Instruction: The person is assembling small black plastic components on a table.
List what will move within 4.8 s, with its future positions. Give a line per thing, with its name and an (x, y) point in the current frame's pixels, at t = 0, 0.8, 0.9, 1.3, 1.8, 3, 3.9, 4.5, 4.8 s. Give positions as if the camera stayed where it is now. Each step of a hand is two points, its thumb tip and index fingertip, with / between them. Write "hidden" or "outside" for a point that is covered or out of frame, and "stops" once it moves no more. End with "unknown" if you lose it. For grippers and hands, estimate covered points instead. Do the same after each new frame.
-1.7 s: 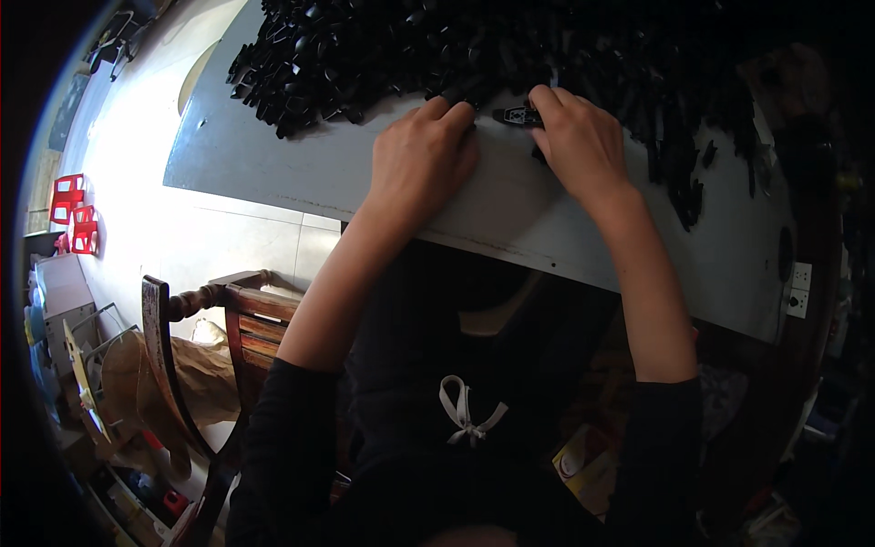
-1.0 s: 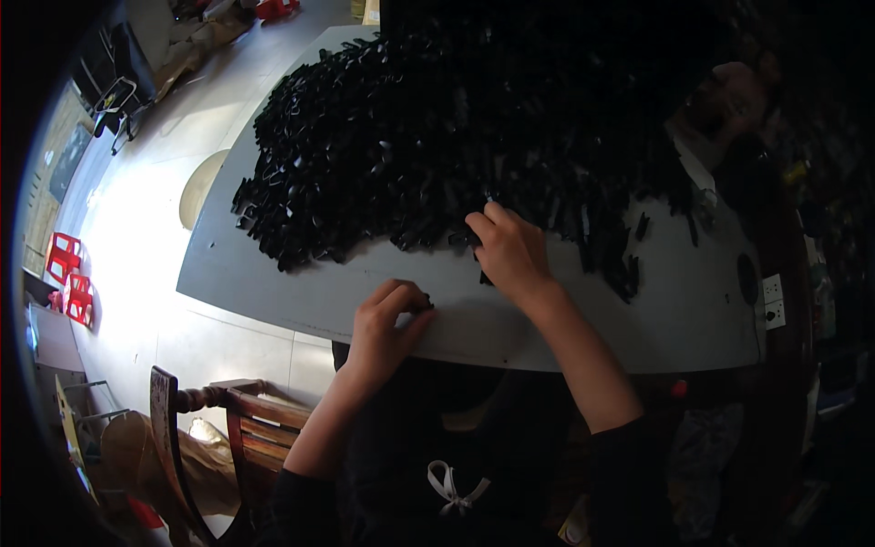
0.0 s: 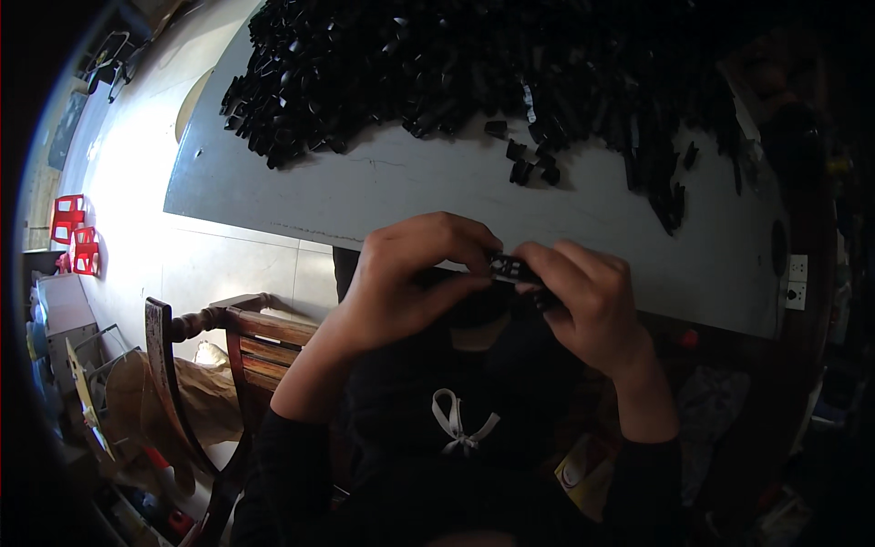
bunch of black plastic levers: hidden hidden hidden (602, 177) (561, 257) hidden (598, 203) (589, 247) (566, 266)
left hand: (488, 287)/(485, 269) (520, 172)/(516, 157) (503, 176)/(500, 162) (475, 202)/(467, 192) (481, 260)/(490, 246) (508, 295)/(565, 289) (471, 178)/(463, 166) (470, 167)/(465, 158) (475, 212)/(466, 201)
right hand: (522, 283)/(522, 258) (569, 118)/(585, 107) (578, 134)/(591, 125) (605, 191)/(609, 176) (559, 265)/(553, 239) (505, 341)/(500, 324) (587, 208)/(597, 196) (560, 248)/(569, 233) (545, 265)/(558, 240)

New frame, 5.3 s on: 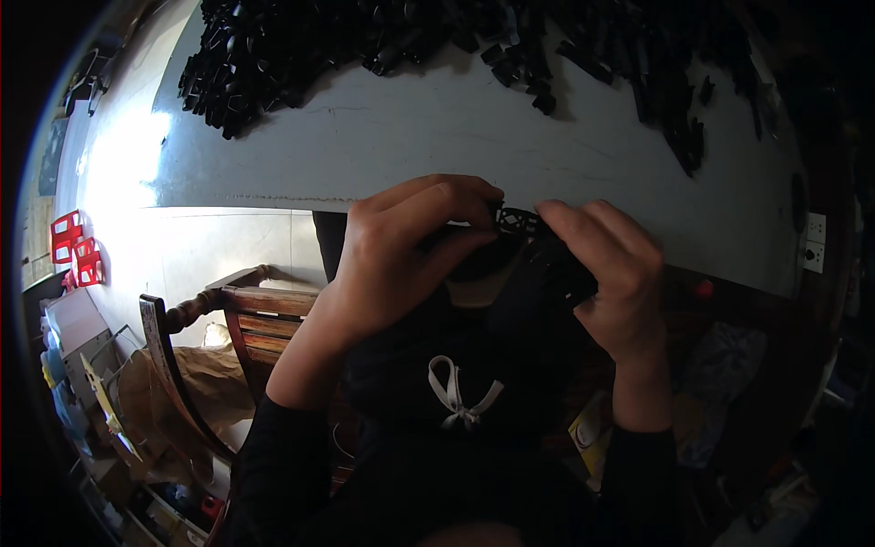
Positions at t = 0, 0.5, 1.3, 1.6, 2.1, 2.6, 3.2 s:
bunch of black plastic levers: (544, 243) (561, 218) (587, 177) (544, 260) hidden hidden hidden
long black plastic lever: (585, 62) (585, 62) (585, 62) (585, 62) (581, 60) (604, 173) (547, 253)
left hand: (474, 233)/(474, 222) (486, 260)/(546, 279) (553, 128)/(554, 117) (523, 214)/(530, 199) (527, 117)/(532, 107) (503, 187)/(504, 168) (518, 270)/(513, 249)
right hand: (552, 246)/(551, 209) (493, 300)/(473, 280) (582, 149)/(584, 123) (552, 257)/(553, 233) (581, 81)/(588, 64) (599, 173)/(606, 147) (545, 277)/(544, 235)

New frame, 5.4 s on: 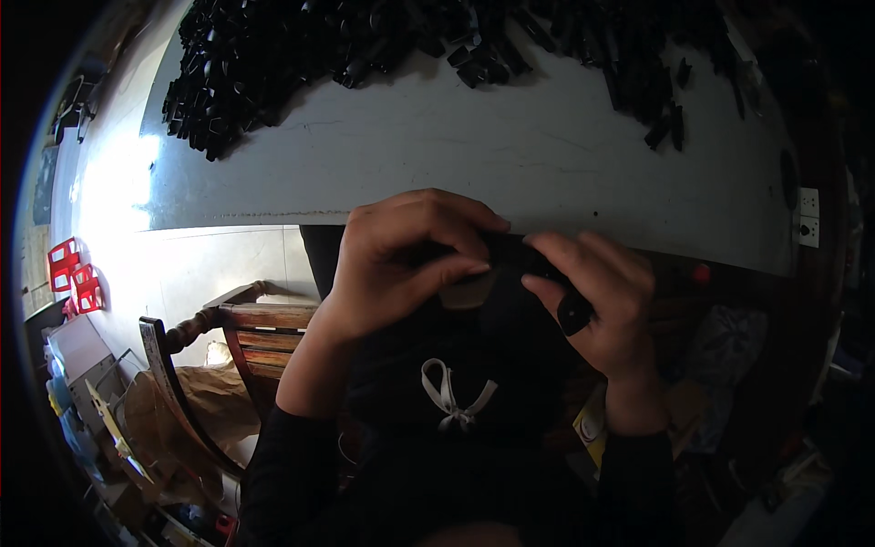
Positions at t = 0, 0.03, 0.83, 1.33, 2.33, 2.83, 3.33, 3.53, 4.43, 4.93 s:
bunch of black plastic levers: (547, 273) (547, 276) (527, 62) (545, 201) (542, 247) (535, 259) (553, 181) (557, 156) (593, 184) (561, 234)
small black plastic cap: hidden hidden hidden (481, 170) (480, 212) (484, 237) hidden hidden hidden hidden
small black plastic cap: hidden hidden hidden (490, 71) (490, 71) (490, 71) (490, 71) (490, 71) (490, 165) (484, 209)
left hand: (482, 264)/(480, 249) (486, 267)/(485, 252) (462, 91)/(462, 76) (460, 188)/(463, 175) (457, 227)/(454, 222) (463, 257)/(456, 254) (500, 260)/(552, 298) (502, 104)/(498, 99) (479, 185)/(477, 169) (467, 232)/(469, 216)
right hand: (528, 273)/(538, 238) (525, 276)/(534, 239) (527, 75)/(521, 49) (547, 204)/(534, 162) (533, 261)/(546, 218) (524, 273)/(533, 230) (474, 326)/(466, 291) (530, 148)/(531, 122) (572, 179)/(571, 164) (544, 237)/(542, 188)

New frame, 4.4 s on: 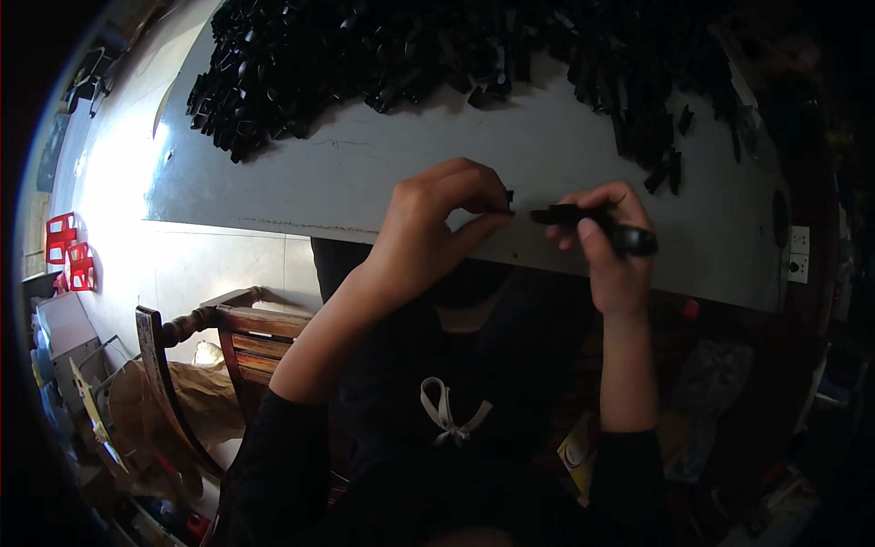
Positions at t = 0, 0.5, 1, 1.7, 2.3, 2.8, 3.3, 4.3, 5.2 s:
bunch of black plastic levers: (596, 224) (567, 268) (567, 284) (537, 368) (622, 106) (597, 169) (557, 254) (594, 116) (552, 267)
small black plastic cap: (507, 201) (503, 241) (505, 254) hidden hidden hidden hidden hidden hidden
small black plastic cap: hidden hidden hidden hidden hidden (472, 147) (472, 147) hidden (482, 240)
left hand: (493, 218)/(494, 203) (483, 260)/(487, 246) (489, 276)/(484, 261) (432, 227)/(535, 268) (488, 106)/(487, 87) (476, 195)/(479, 178) (474, 246)/(477, 236) (493, 149)/(466, 136) (483, 260)/(491, 223)
right hand: (578, 218)/(578, 204) (552, 269)/(554, 226) (554, 288)/(555, 246) (482, 341)/(481, 309) (596, 97)/(600, 91) (571, 170)/(583, 145) (557, 261)/(546, 223) (594, 132)/(603, 111) (557, 261)/(542, 232)

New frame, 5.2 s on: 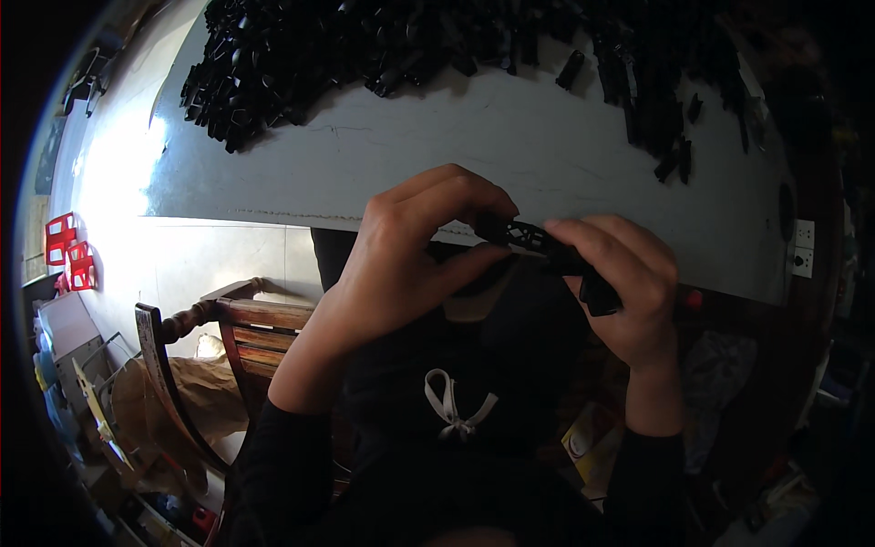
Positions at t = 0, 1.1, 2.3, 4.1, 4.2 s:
bunch of black plastic levers: (563, 257) (465, 81) (518, 102) hidden hidden
left hand: (492, 250)/(500, 210) (395, 85)/(388, 66) (428, 221)/(431, 188) (453, 278)/(519, 309) (464, 269)/(523, 291)
right hand: (568, 251)/(555, 221) (427, 106)/(446, 72) (539, 112)/(505, 89) (459, 332)/(450, 308) (465, 323)/(456, 300)

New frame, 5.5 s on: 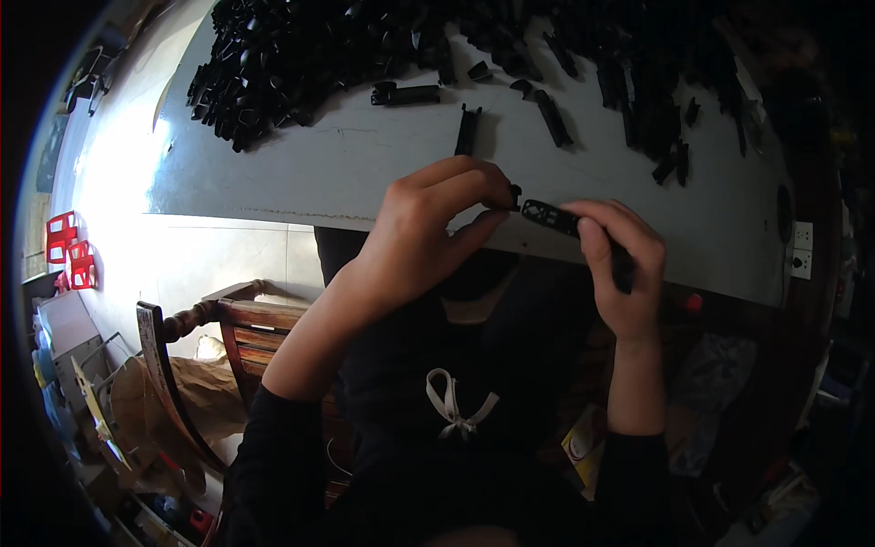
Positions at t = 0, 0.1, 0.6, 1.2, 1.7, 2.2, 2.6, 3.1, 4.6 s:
small black plastic cap: (383, 92) (383, 92) (383, 92) (383, 92) (386, 93) (388, 95) (442, 184) (448, 212) hidden
long black plastic lever: (552, 217) (548, 223) (532, 246) hidden hidden hidden hidden hidden hidden
long black plastic lever: (468, 131) (468, 131) (468, 131) (468, 131) (468, 131) (476, 149) (495, 196) (489, 225) (565, 140)
small black plastic cap: (479, 71) (479, 71) (479, 71) (479, 71) (479, 71) (479, 71) (479, 71) (479, 71) (490, 98)
left hand: (493, 214)/(498, 203) (488, 226)/(495, 215) (485, 258)/(485, 252) (477, 278)/(525, 307) (409, 117)/(405, 104) (391, 98)/(395, 77) (417, 205)/(421, 183) (432, 229)/(431, 221) (486, 110)/(484, 86)
right hand: (584, 214)/(569, 205) (581, 225)/(567, 214) (556, 249)/(549, 239) (468, 331)/(472, 306) (512, 178)/(474, 158) (503, 162)/(492, 136) (515, 225)/(514, 187) (518, 247)/(514, 212) (549, 158)/(564, 143)

